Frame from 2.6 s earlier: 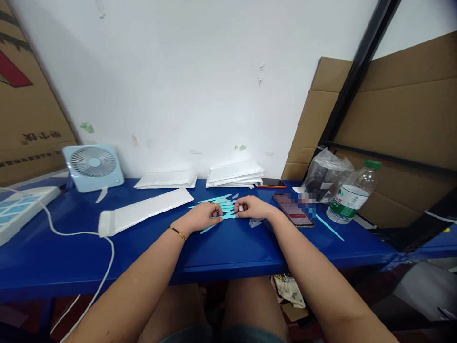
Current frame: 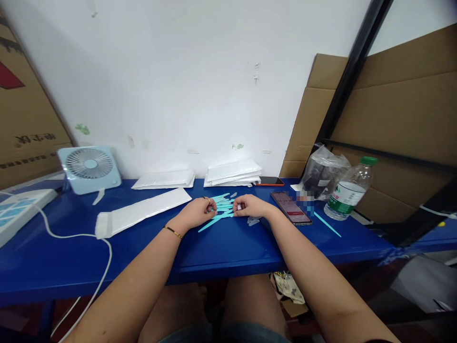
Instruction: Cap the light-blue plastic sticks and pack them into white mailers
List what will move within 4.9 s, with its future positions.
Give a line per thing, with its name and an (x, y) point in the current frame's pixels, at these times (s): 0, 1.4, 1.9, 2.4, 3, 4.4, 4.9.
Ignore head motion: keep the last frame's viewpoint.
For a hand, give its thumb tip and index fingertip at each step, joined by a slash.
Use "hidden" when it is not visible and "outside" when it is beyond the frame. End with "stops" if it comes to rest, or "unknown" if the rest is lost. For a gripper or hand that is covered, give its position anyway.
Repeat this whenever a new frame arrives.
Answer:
bunch of light-blue plastic sticks: (221, 207) (222, 206) (225, 208) (225, 213) (221, 217) stops
small clear plastic cap: (233, 194) hidden (245, 196) (249, 191) (241, 200) (238, 194) (235, 194)
left hand: (218, 212)/(215, 213) (216, 212)/(217, 200) (226, 220)/(229, 214) (221, 211)/(220, 211) (213, 209)/(213, 210) (211, 200)/(208, 202) (211, 200)/(208, 203)
right hand: (236, 217)/(235, 213) (241, 197)/(233, 194) (248, 200)/(248, 198) (250, 196)/(246, 191) (240, 201)/(244, 199) (241, 196)/(240, 192) (240, 197)/(238, 192)

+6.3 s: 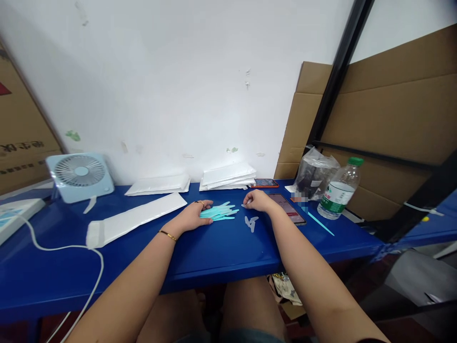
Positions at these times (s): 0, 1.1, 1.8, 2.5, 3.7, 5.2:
small clear plastic cap: (244, 205) (237, 201) (235, 208) (233, 208) hidden hidden
left hand: (214, 221)/(213, 202) (218, 221)/(218, 218) (214, 213)/(209, 216) (214, 212)/(209, 214) (207, 217)/(207, 218) (213, 216)/(212, 221)
right hand: (246, 208)/(244, 206) (238, 199)/(243, 199) (238, 207)/(239, 204) (236, 206)/(238, 204) (242, 210)/(240, 209) (233, 217)/(232, 218)

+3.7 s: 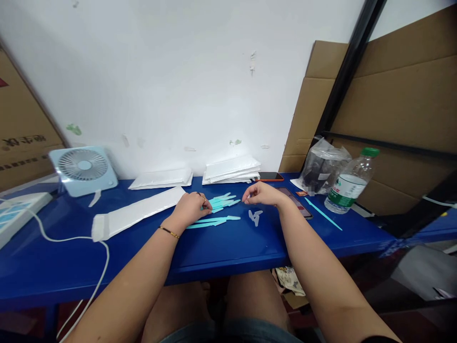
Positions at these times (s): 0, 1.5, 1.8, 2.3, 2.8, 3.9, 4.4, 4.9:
bunch of light-blue plastic sticks: (218, 207) (221, 208) (220, 210) (220, 215) (218, 217) stops
small clear plastic cap: hidden hidden hidden hidden hidden (256, 220) (252, 207) (237, 209)
left hand: (210, 210)/(210, 211) (216, 210)/(215, 214) (219, 211)/(218, 216) (207, 208)/(217, 210) (205, 207)/(216, 204) (215, 227)/(216, 196) (217, 217)/(216, 216) (210, 211)/(212, 207)
right hand: (246, 204)/(244, 202) (236, 210)/(235, 211) (231, 212)/(228, 214) (245, 203)/(235, 206) (248, 199)/(236, 197) (263, 213)/(255, 205) (253, 209)/(254, 206) (242, 209)/(239, 208)

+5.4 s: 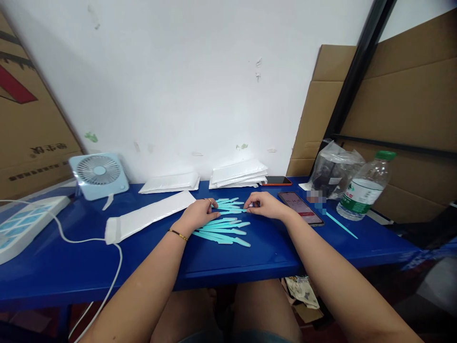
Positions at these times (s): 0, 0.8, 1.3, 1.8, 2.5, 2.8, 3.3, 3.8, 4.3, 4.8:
bunch of light-blue plastic sticks: (223, 222) (222, 218) (219, 221) (219, 221) (219, 221) (219, 221) (225, 222) (225, 224) (231, 209) (231, 207)
small clear plastic cap: hidden hidden (262, 210) (259, 213) (241, 243) (242, 222) hidden hidden hidden hidden
left hand: (221, 215)/(216, 210) (215, 205)/(211, 201) (200, 254)/(206, 240) (200, 248)/(200, 256) (207, 244)/(209, 251) (213, 227)/(217, 230) (223, 241)/(226, 220) (220, 254)/(216, 206) (222, 223)/(221, 210) (223, 216)/(222, 209)
right hand: (247, 211)/(245, 210) (245, 213)/(247, 211) (263, 204)/(261, 204) (260, 216)/(257, 217) (244, 241)/(238, 241) (247, 225)/(241, 225) (263, 208)/(258, 207) (250, 255)/(239, 210) (246, 229)/(239, 198) (242, 201)/(243, 191)

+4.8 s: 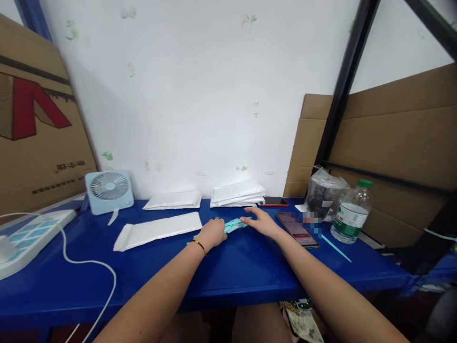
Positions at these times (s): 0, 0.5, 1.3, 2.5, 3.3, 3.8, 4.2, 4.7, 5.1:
bunch of light-blue plastic sticks: (232, 226) (225, 213) (230, 219) (229, 220) (229, 220) (227, 218) (226, 215) (222, 213) (222, 213)
small clear plastic cap: (264, 229) (264, 229) (264, 229) (264, 229) (264, 229) (264, 229) (264, 229) (264, 229) (258, 216)
left hand: (224, 235)/(223, 228) (237, 213)/(232, 214) (239, 222)/(240, 226) (232, 220)/(234, 219) (229, 218)/(235, 222) (235, 223)/(235, 219) (233, 222)/(233, 216) (231, 217)/(229, 214) (230, 218)/(228, 214)
right hand: (242, 221)/(243, 210) (213, 191)/(212, 200) (227, 208)/(225, 213) (228, 211)/(226, 212) (230, 210)/(228, 212) (236, 203)/(229, 216) (228, 213)/(228, 221) (259, 219)/(260, 216) (258, 217)/(256, 217)

